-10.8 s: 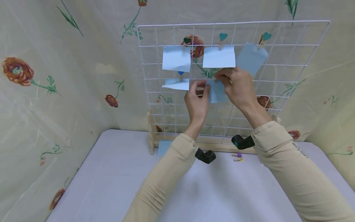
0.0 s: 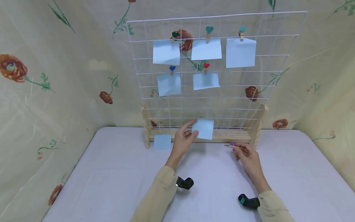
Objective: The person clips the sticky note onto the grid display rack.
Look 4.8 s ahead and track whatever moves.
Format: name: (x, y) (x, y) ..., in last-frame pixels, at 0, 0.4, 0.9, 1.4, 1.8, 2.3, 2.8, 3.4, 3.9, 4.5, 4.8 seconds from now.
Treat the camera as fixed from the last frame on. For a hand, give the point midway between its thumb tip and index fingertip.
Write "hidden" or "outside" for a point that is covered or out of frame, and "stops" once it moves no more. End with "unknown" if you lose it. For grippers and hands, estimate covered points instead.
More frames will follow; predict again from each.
light blue sticky note: (203, 129) (206, 125) (208, 122) (211, 117) (214, 114) (216, 112) (218, 108) (222, 104) (222, 101) (225, 99) (226, 98)
wooden clip with yellow heart: (230, 146) (230, 144) (231, 143) (234, 141) (236, 135) (240, 129) (241, 119) (242, 111) (242, 108) (242, 102) (241, 98)
left hand: (202, 125) (204, 121) (206, 118) (209, 114) (212, 111) (213, 109) (215, 105) (219, 102) (219, 100) (221, 99) (222, 98)
right hand: (238, 144) (237, 142) (238, 139) (240, 138) (242, 134) (245, 127) (246, 119) (247, 111) (248, 106) (248, 101) (248, 98)

